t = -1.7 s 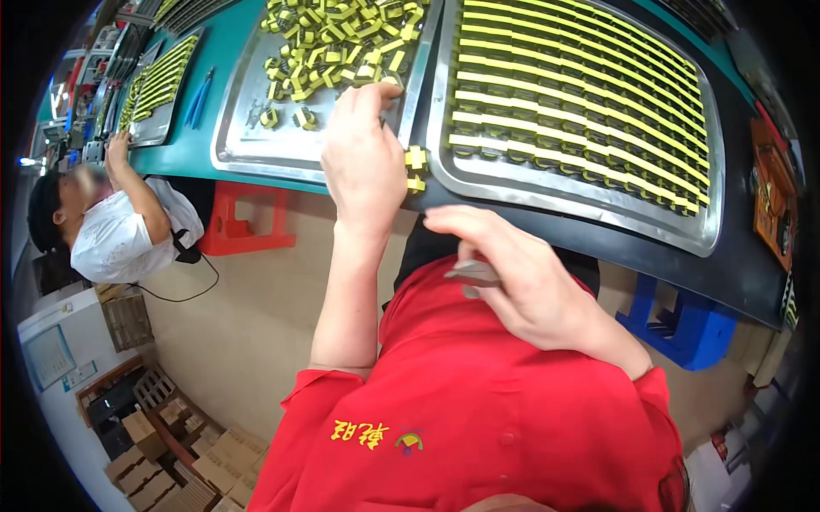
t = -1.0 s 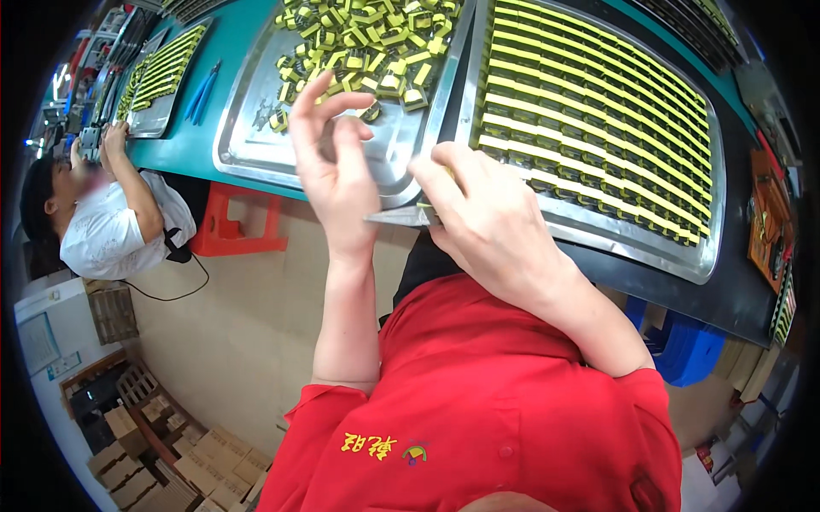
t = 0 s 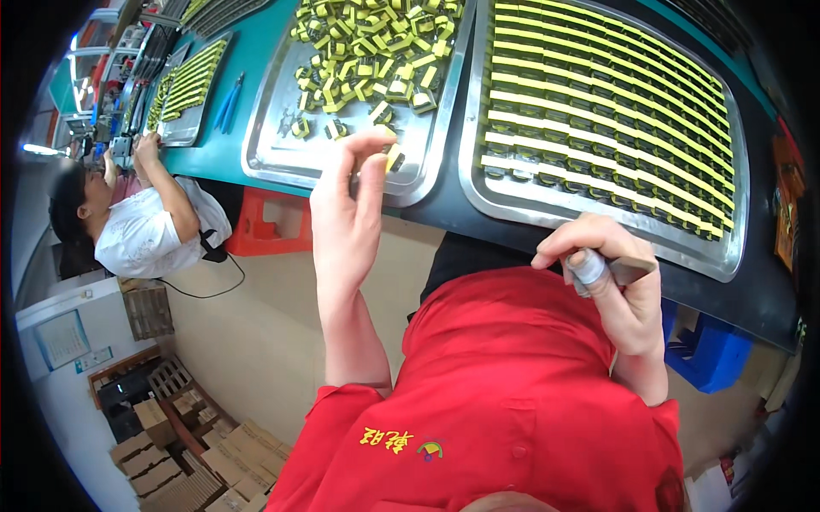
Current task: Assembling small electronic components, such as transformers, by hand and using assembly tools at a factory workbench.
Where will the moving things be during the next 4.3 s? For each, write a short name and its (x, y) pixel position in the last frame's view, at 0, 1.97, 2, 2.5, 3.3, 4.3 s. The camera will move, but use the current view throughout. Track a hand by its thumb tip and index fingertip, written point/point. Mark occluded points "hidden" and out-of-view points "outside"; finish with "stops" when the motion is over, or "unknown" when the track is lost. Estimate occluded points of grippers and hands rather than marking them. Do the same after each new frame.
flat-nose pliers with red handles: (625, 270) (654, 238) (655, 242) (644, 262) (636, 280) (656, 293)
dark square metal plate: hidden (488, 224) (493, 226) (523, 242) hidden hidden
small yellow and black transformer: (391, 157) (575, 252) (574, 254) (562, 243) (550, 248) (585, 230)
left hand: (392, 157)/(391, 142) (404, 147)/(526, 121) (414, 142)/(530, 113) (394, 157)/(582, 127) unknown
right hand: (576, 261)/(552, 246) (574, 282)/(577, 219) (571, 282)/(578, 223) (567, 262)/(572, 227) (556, 262)/(564, 229) (580, 243)/(598, 212)

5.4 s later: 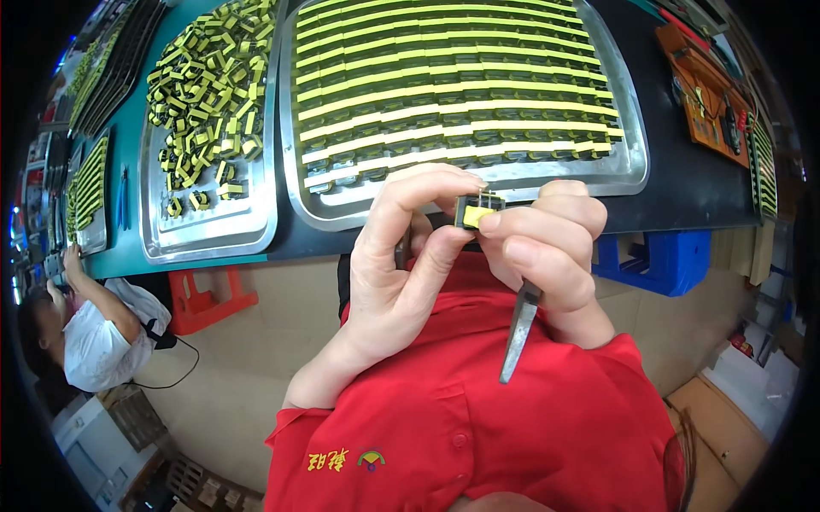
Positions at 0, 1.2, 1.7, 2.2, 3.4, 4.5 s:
flat-nose pliers with red handles: (525, 314) (491, 228) (487, 237) (490, 231) (507, 232) (505, 219)
dark square metal plate: (404, 250) hidden hidden hidden hidden (388, 268)
small yellow and black transformer: (477, 211) (436, 236) (442, 243) (445, 245) (446, 243) (437, 244)
left hand: (464, 227)/(467, 185) (411, 235)/(455, 201) (419, 240)/(459, 209) (425, 247)/(464, 212) (430, 245)/(463, 206) (443, 265)/(427, 203)
right hand: (464, 239)/(483, 239) (497, 204)/(461, 164) (470, 193)/(449, 150) (490, 205)/(460, 169) (510, 198)/(481, 166) (518, 205)/(484, 170)

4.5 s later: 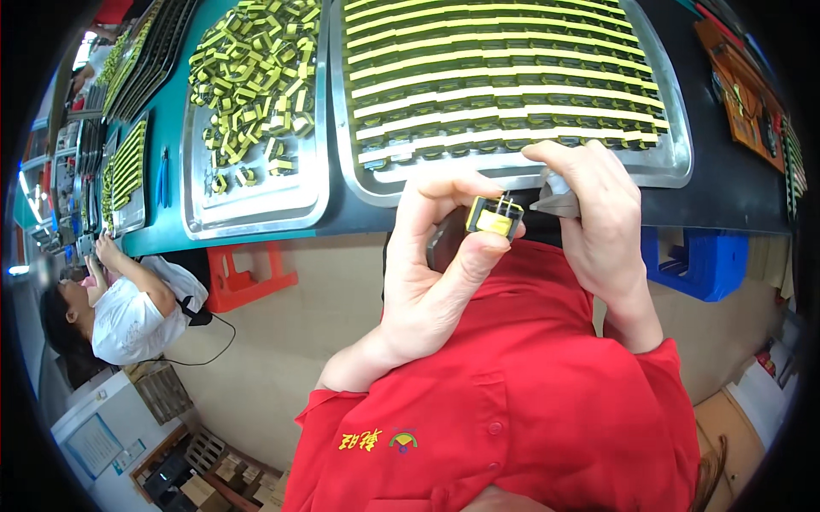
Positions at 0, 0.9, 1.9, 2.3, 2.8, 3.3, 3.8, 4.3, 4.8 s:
flat-nose pliers with red handles: (556, 202) (550, 226) (596, 217) (565, 183) (604, 189) (585, 234) (550, 292) (517, 302) (591, 243)
dark square metal plate: (445, 241) hidden (428, 228) (413, 223) (435, 228) (445, 234) (432, 240) (449, 211) (461, 213)
small yellow and black transformer: (495, 219) (508, 241) (474, 191) (471, 194) (524, 213) (475, 238) (448, 250) (491, 226) (529, 204)
left hand: (501, 239)/(485, 179) (486, 228)/(520, 205) (464, 203)/(457, 145) (455, 202)/(463, 159) (399, 177)/(439, 117) (329, 167)/(477, 104) (311, 225)/(494, 114) (458, 221)/(464, 141) (512, 218)/(480, 129)
right hand: (569, 190)/(537, 152) (553, 194)/(532, 160) (541, 212)/(513, 175) (537, 205)/(478, 174) (559, 239)/(543, 166) (501, 258)/(499, 205) (499, 247)/(491, 216) (480, 247)/(474, 222) (536, 233)/(539, 189)

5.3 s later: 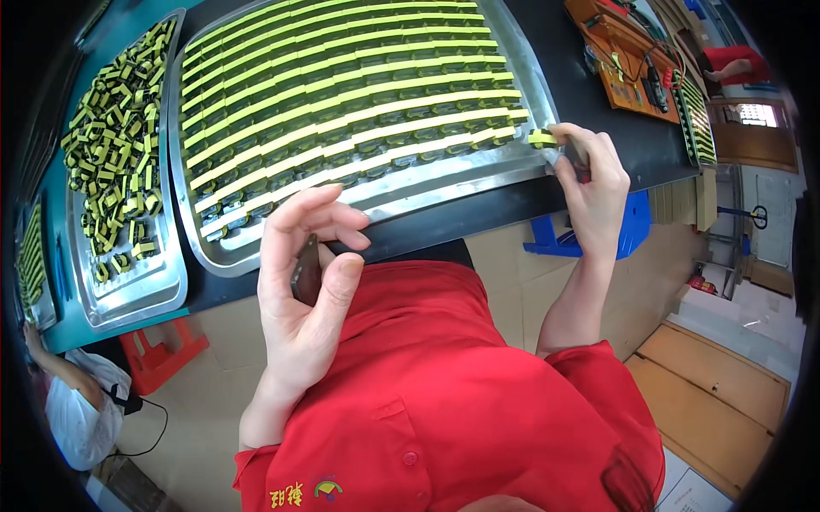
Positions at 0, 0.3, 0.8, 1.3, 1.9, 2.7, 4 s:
flat-nose pliers with red handles: (575, 152) (556, 144) (558, 189) (558, 150) (557, 120) (584, 99) (598, 104)
small yellow and black transformer: (543, 137) (525, 130) (541, 110) (541, 110) hidden hidden hidden
steel tray with neat rows of transformers: (348, 113) (348, 113) (355, 98) (371, 60) (367, 44) (358, 34) (358, 34)
left hand: (358, 257)/(332, 186) (354, 271)/(332, 216) (251, 276)/(239, 255) (234, 210)/(226, 192) (234, 191)/(234, 168) (255, 212)/(267, 194) (211, 167)/(214, 146)
right hand: (560, 156)/(558, 127) (551, 149)/(546, 118) (545, 193)/(535, 165) (541, 151)/(538, 124) (552, 134)/(563, 110) (577, 109)/(574, 105) (591, 107)/(583, 99)

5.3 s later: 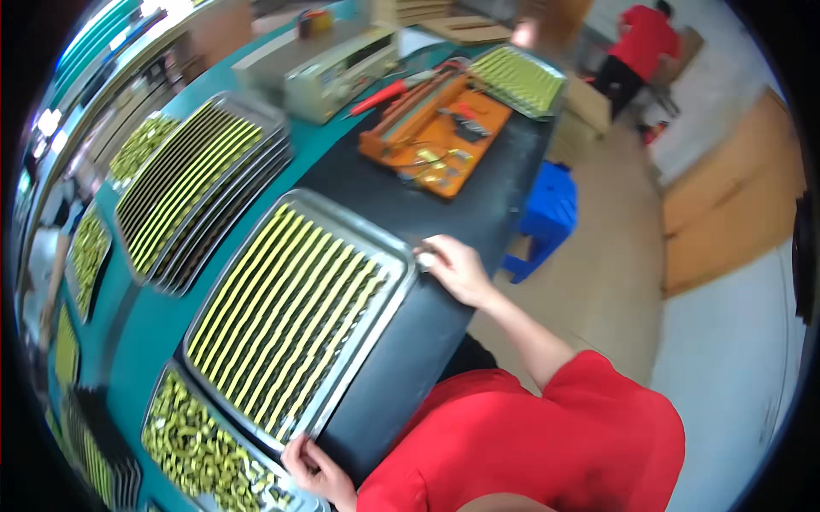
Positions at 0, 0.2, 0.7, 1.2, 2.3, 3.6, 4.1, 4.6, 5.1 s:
flat-nose pliers with red handles: (424, 252) (430, 249) (432, 248) (422, 251) (437, 207) (459, 194) (451, 200) (443, 207) (418, 216)
left hand: (305, 445)/(300, 438) (310, 444)/(311, 437) (317, 440)/(314, 430) (313, 428)/(312, 422) (316, 414)/(313, 413) unknown
right hand: (426, 258)/(422, 245) (435, 253)/(425, 238) (428, 256)/(415, 249) (413, 260)/(409, 242) (430, 214)/(425, 213) (448, 203)/(436, 207) (449, 213)/(439, 210) (444, 212)/(426, 219) (422, 225)/(409, 231)

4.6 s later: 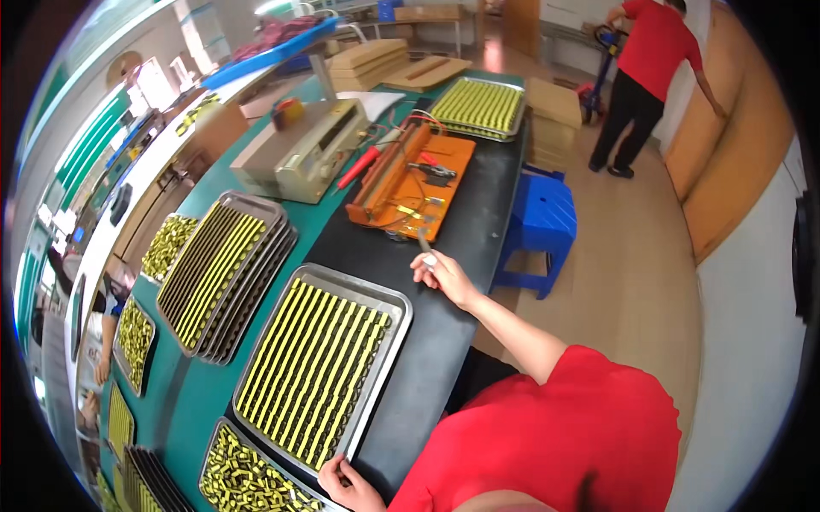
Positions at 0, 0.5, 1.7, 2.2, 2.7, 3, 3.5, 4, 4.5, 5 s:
flat-nose pliers with red handles: (427, 251) (407, 265) (391, 287) (392, 286) (390, 287) (388, 286) (389, 287) (395, 282) (403, 270) (409, 268)
left hand: (340, 464)/(341, 458) (336, 469)/(334, 465) (333, 467)/(328, 462) (335, 467)/(331, 462) (332, 467)/(329, 462) (332, 468)/(326, 463) (323, 462)/(314, 457) (434, 424)/(441, 415) (425, 433)/(425, 438) (325, 476)/(333, 479)
right hand: (428, 255)/(416, 266) (411, 272)/(403, 279) (394, 295)/(400, 291) (394, 296)/(401, 291) (394, 296)/(399, 290) (392, 296)/(398, 291) (392, 296)/(399, 290) (394, 295)/(400, 285) (408, 284)/(407, 280) (413, 280)/(410, 279)

